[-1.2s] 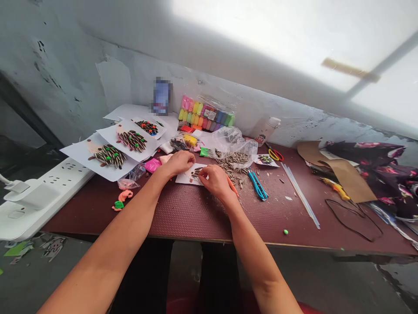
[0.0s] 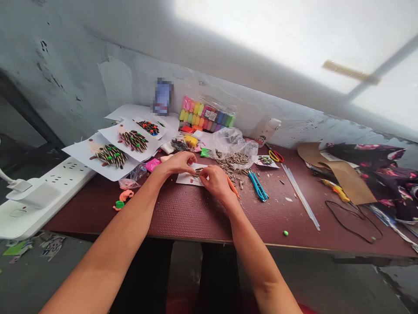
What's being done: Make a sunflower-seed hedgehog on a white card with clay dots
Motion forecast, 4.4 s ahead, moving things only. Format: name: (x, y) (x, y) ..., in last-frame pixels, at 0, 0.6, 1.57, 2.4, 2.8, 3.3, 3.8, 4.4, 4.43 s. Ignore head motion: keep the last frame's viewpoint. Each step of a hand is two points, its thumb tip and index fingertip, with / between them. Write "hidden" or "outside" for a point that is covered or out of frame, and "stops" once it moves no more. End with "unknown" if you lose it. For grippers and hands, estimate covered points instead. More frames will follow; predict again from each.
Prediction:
left hand: (193, 172)/(194, 164) (194, 172)/(195, 164) (194, 172)/(196, 164) (194, 172)/(195, 165) (196, 168)/(195, 163) (194, 160)/(195, 160) stops
right hand: (201, 175)/(199, 178) (201, 175)/(199, 178) (202, 175)/(200, 178) (201, 175)/(199, 178) (203, 174)/(201, 177) (217, 169)/(211, 158) (221, 169)/(215, 159) stops

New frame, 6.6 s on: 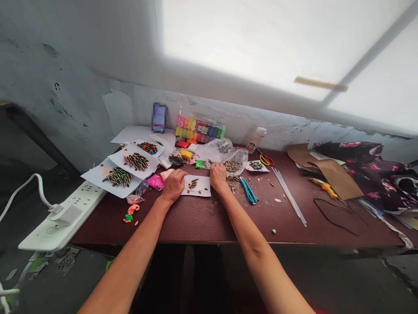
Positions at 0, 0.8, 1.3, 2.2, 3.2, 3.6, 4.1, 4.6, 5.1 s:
sunflower seed: (211, 166) (201, 178) (193, 184) (191, 185) (191, 186) (191, 185) (192, 187) hidden hidden
right hand: (213, 169)/(211, 170) (202, 178)/(197, 176) (195, 185)/(191, 185) (192, 186)/(190, 188) (191, 187)/(190, 190) (191, 187)/(190, 190) (200, 183)/(196, 183) (213, 178)/(210, 178) (216, 176)/(215, 177)

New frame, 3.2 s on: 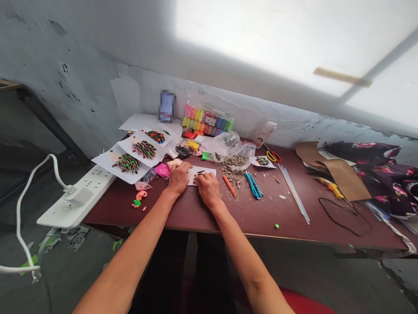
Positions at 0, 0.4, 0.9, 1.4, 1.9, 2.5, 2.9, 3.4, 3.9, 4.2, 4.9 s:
sunflower seed: hidden hidden hidden hidden (221, 170) (218, 168) (198, 174) (197, 178) stops
right hand: (197, 178)/(196, 181) (197, 178)/(196, 181) (206, 175)/(202, 175) (219, 171)/(216, 170) (222, 169)/(221, 170) (219, 169)/(216, 168) (200, 175)/(197, 176) (197, 178)/(196, 180) (196, 178)/(196, 182) (196, 178)/(196, 182) (207, 174)/(203, 174)

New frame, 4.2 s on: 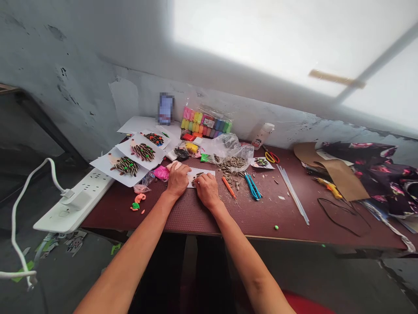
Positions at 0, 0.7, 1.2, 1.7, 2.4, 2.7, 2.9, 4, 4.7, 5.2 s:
right hand: (195, 180)/(195, 184) (206, 176)/(202, 176) (208, 174)/(203, 174) (206, 174)/(203, 174) stops

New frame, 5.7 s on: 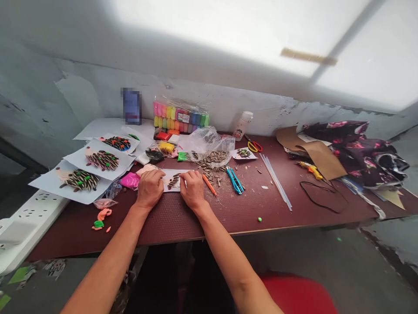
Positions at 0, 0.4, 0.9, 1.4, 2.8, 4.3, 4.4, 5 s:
right hand: (181, 177)/(178, 177) (180, 179)/(178, 179) (185, 182)/(182, 181) (186, 182)/(184, 180) (191, 179)/(186, 175) (188, 193)/(186, 195) stops

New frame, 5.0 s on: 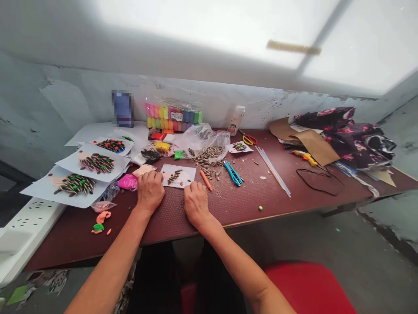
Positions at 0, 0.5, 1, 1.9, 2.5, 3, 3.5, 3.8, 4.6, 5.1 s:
sunflower seed: hidden hidden hidden hidden hidden (198, 157) (189, 162) (187, 167) (185, 169) (183, 169)
left hand: (160, 179)/(164, 180) (159, 179)/(164, 178) (159, 179)/(164, 179) (158, 182)/(163, 182) (160, 182)/(165, 183) (159, 181)/(165, 182) (165, 164)/(172, 163) (166, 165)/(171, 166) stops
right hand: (188, 190)/(186, 192) (191, 189)/(188, 189) (190, 189)/(187, 186) (196, 186)/(191, 183) (198, 161)/(197, 163) (200, 160)/(198, 162) (191, 163)/(187, 164) (190, 166)/(185, 167) (188, 167)/(185, 169) (186, 168)/(184, 170)

